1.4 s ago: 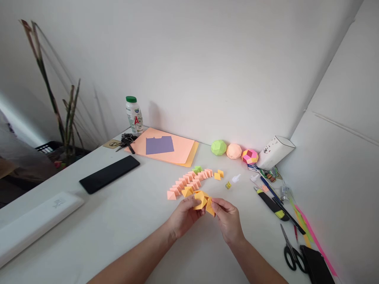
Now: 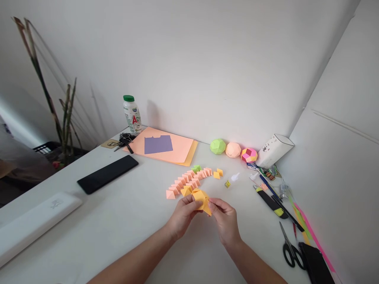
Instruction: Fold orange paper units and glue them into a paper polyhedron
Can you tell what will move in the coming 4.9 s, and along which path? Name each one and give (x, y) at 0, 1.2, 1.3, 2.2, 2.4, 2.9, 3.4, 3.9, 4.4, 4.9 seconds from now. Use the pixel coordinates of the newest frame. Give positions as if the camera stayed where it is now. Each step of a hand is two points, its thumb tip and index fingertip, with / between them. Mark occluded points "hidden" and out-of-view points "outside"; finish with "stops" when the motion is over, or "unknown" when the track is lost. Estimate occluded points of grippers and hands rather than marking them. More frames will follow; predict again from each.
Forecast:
small white glue bottle: (232, 181) (232, 181) (232, 181) (232, 181) (232, 181) (232, 181) (230, 207) (226, 210) (224, 209) (224, 212)
left hand: (204, 201)/(206, 204) (206, 201)/(207, 204) (206, 201)/(207, 205) (209, 207)/(211, 209) (208, 206)/(210, 208) (206, 207)/(206, 208) (203, 203)/(204, 204) (204, 205)/(203, 209) stops
right hand: (210, 203)/(208, 200) (210, 203)/(208, 200) (210, 203)/(209, 200) (210, 204)/(210, 203) (209, 205)/(209, 206) (227, 184)/(235, 177) (233, 213)/(224, 201) (229, 216)/(219, 206) (226, 216)/(217, 205) (227, 219)/(222, 211)

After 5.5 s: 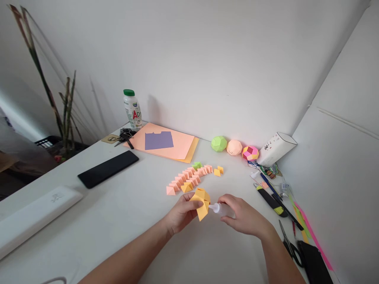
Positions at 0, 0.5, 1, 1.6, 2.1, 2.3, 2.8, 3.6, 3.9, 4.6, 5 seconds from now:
small white glue bottle: (223, 209) (223, 209) (223, 210) (223, 210) (224, 210) (223, 210) (221, 209) (243, 181) stops
folded orange paper unit: (217, 172) (217, 172) (217, 172) (217, 172) (217, 172) (217, 172) (217, 172) (217, 172) (217, 172) (214, 184) (213, 208)
right hand: (224, 217)/(217, 208) (225, 218)/(217, 207) (225, 218)/(217, 208) (226, 218)/(217, 207) (225, 217)/(217, 207) (225, 218)/(217, 208) (223, 220)/(219, 206) (235, 181)/(242, 178) (240, 184)/(250, 175) (217, 185)/(215, 182) (214, 206)/(213, 202)

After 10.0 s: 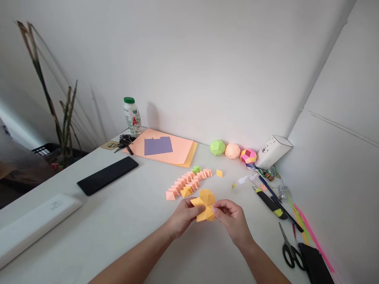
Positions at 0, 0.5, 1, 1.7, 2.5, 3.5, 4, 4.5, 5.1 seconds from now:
small white glue bottle: (240, 182) (240, 182) (240, 182) (240, 182) (240, 183) (226, 214) (226, 214) (225, 214) (230, 207)
right hand: (213, 208)/(213, 207) (214, 207)/(213, 207) (214, 206)/(214, 206) (211, 208)/(210, 208) (235, 188)/(243, 179) (233, 222)/(219, 211) (230, 222)/(218, 211) (228, 221)/(221, 212) (228, 215)/(225, 201)

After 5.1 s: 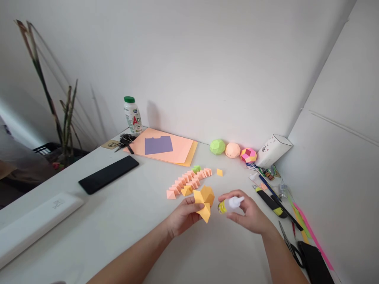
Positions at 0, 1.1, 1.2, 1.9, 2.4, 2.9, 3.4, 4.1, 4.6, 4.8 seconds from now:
orange paper polyhedron assembly: (204, 202) (199, 195) (201, 196) (207, 211) (208, 208) stops
small white glue bottle: (230, 205) (237, 186) stops
right hand: (228, 213)/(225, 199) (219, 211)/(217, 204) (212, 209)/(210, 205) (216, 210)/(219, 211) (215, 205)/(216, 212) (216, 203)/(217, 211) (215, 203)/(216, 211) (214, 204)/(216, 212) (216, 202)/(213, 208) (216, 202)/(213, 209)

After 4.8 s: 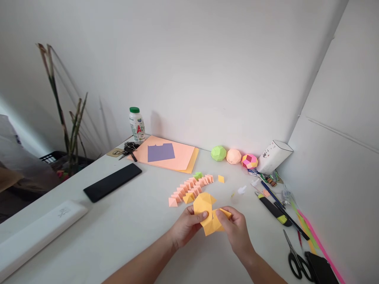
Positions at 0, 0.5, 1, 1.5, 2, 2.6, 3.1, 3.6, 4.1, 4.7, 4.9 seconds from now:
right hand: (218, 209)/(216, 216) (215, 211)/(216, 220) (218, 210)/(221, 218) (216, 211)/(222, 220) (215, 213)/(219, 221) (213, 216)/(217, 223) (215, 209)/(210, 212) (211, 218)/(210, 220) (211, 220)/(211, 222) (211, 218)/(211, 221) (213, 216)/(212, 220)

